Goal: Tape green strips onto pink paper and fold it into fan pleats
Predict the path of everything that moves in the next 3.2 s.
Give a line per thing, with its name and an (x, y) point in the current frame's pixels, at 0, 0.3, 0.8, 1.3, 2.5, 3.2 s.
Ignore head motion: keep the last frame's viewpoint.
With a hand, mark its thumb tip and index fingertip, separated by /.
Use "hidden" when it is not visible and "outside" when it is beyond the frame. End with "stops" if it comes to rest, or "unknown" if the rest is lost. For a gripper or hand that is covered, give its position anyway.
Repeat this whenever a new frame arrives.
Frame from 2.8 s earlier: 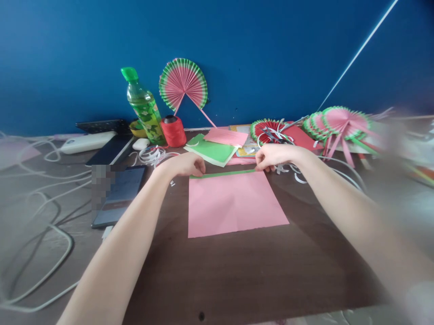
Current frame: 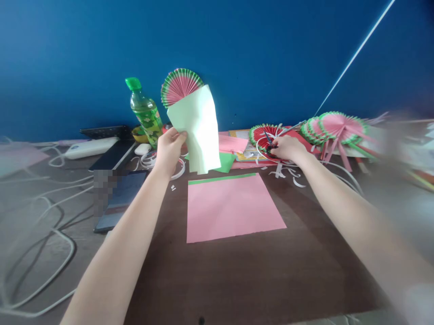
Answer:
light green paper sheet: (197, 128) (207, 145) (206, 144) (187, 129) (192, 131) (193, 132)
black-handled scissors: (269, 144) (270, 144) (263, 132) (237, 156) (233, 159) (234, 158)
left hand: (187, 134)/(191, 131) (195, 145)/(195, 140) (195, 145)/(194, 141) (176, 136)/(174, 132) (180, 138)/(179, 134) (181, 139)/(179, 135)
right hand: (271, 151)/(272, 148) (273, 149)/(272, 147) (260, 142)/(257, 131) (229, 167)/(236, 161) (225, 170)/(233, 164) (226, 169)/(233, 165)

